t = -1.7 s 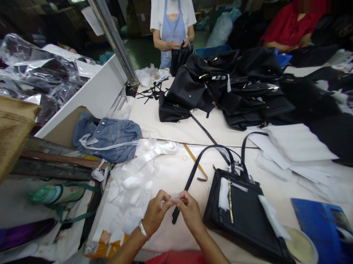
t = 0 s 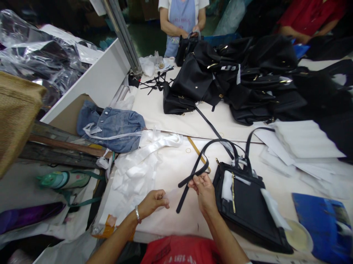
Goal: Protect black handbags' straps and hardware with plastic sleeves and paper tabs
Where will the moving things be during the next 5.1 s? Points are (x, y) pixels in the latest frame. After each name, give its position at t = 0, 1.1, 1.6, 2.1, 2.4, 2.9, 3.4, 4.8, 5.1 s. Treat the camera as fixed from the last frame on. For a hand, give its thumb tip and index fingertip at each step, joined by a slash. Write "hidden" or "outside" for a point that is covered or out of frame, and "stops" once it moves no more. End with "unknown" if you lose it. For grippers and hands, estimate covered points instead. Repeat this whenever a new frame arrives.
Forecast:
black handbag with gold zipper: (245, 205) (243, 197) (245, 195) (238, 195) (233, 186) (236, 204) stops
clear plastic sleeve: (171, 195) (174, 190) (177, 187) (184, 180) (192, 175) (174, 181) stops
left hand: (170, 202)/(167, 204) (173, 194)/(171, 196) (174, 186)/(174, 197) (182, 175)/(184, 186) (186, 171)/(188, 171) (126, 188)/(123, 180) (139, 174)/(136, 173) (127, 212)/(124, 208) (120, 185)/(115, 182)
right hand: (196, 177)/(197, 178) (184, 183)/(185, 185) (188, 171)/(187, 174) (190, 170)/(189, 174) (190, 179)/(191, 177) (170, 203)/(174, 208) (171, 203)/(174, 210) (164, 230)/(165, 232) (169, 231)/(175, 237)

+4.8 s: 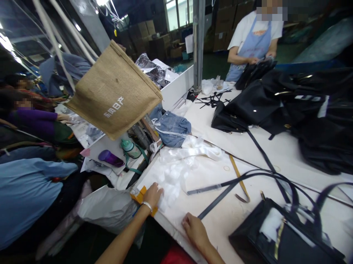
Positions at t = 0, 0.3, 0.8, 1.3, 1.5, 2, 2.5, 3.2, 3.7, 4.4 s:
black handbag with gold zipper: (281, 236) (281, 236) (281, 236) (281, 236) (281, 236) (281, 236) (281, 236) (281, 236) (288, 243) (286, 226)
clear plastic sleeve: hidden hidden (172, 179) (176, 199) (170, 205) (172, 217) (192, 211) (199, 206) (199, 200) (197, 196)
left hand: (162, 188)/(160, 184) (162, 166)/(159, 162) (169, 175)/(168, 179) (180, 183)/(175, 174) (184, 182)/(179, 168) (191, 201)/(195, 199) (182, 205)/(183, 203) (200, 207)/(197, 206) (197, 196)/(196, 199) (197, 194)/(195, 196)
right hand: (185, 222)/(185, 224) (189, 225)/(193, 235) (179, 186)/(179, 186) (179, 217)/(176, 218) (168, 234)/(167, 233) (177, 233)/(175, 231) (208, 219)/(206, 225) (204, 203)/(202, 212) (207, 209)/(214, 210) (217, 196)/(219, 201)

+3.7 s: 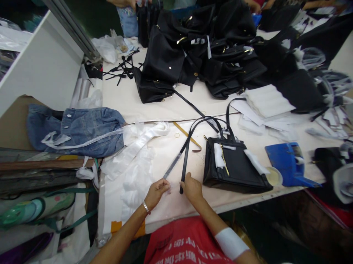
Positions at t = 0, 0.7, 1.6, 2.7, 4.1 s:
clear plastic sleeve: (173, 187) (169, 185) (174, 183) (175, 177) (182, 168)
left hand: (170, 186)/(170, 188) (168, 184)/(168, 186) (176, 185)/(176, 184) (175, 172)/(174, 175) (181, 167)/(183, 170)
right hand: (183, 183)/(187, 179) (184, 173)/(187, 175) (180, 175)/(182, 178) (178, 170)/(181, 174) (191, 163)/(189, 158)

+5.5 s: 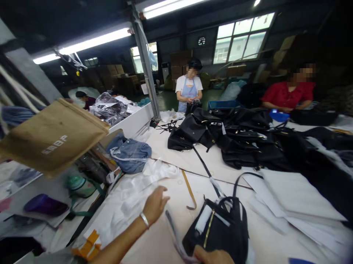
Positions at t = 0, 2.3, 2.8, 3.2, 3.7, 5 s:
black handbag with gold zipper: (218, 233) outside outside outside outside (233, 243)
clear plastic sleeve: (175, 235) outside outside outside outside (201, 208)
left hand: (168, 199)/(167, 193) outside outside outside outside (201, 203)/(198, 207)
right hand: (196, 262)/(196, 263) outside outside outside/(193, 262) outside/(180, 256) (215, 209)/(214, 208)

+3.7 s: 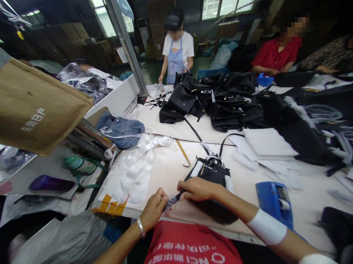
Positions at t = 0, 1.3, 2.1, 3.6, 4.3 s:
black handbag with gold zipper: (210, 191) (220, 178) (223, 174) (214, 184) (224, 173)
clear plastic sleeve: (171, 202) (196, 160) (204, 153) (188, 173) (201, 155)
left hand: (168, 196)/(167, 201) (196, 157)/(193, 161) (204, 150)/(202, 153) (179, 193)/(175, 190) (206, 150)/(206, 156)
right hand: (184, 197)/(181, 190) (207, 160)/(206, 160) (213, 153)/(211, 155) (206, 158)/(204, 159) (214, 153)/(214, 148)

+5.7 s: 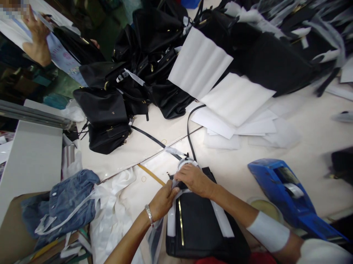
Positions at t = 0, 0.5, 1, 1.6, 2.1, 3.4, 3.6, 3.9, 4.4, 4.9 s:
black handbag with gold zipper: (203, 220) (202, 219) (204, 221) (202, 220) (200, 222) (198, 218) (198, 217) (198, 215) (198, 216) (198, 213)
clear plastic sleeve: (170, 194) (175, 188) (180, 184) (170, 199) (172, 192) (174, 193) (174, 192) (176, 191) (176, 190) (176, 188)
right hand: (178, 182)/(176, 181) (185, 177)/(184, 178) (186, 187)/(179, 173) (179, 182)/(176, 181) (190, 179)/(185, 172) (176, 173)/(174, 171) (178, 174)/(177, 171) (176, 179)/(176, 175) (178, 175)/(178, 175) (177, 172)/(176, 173)

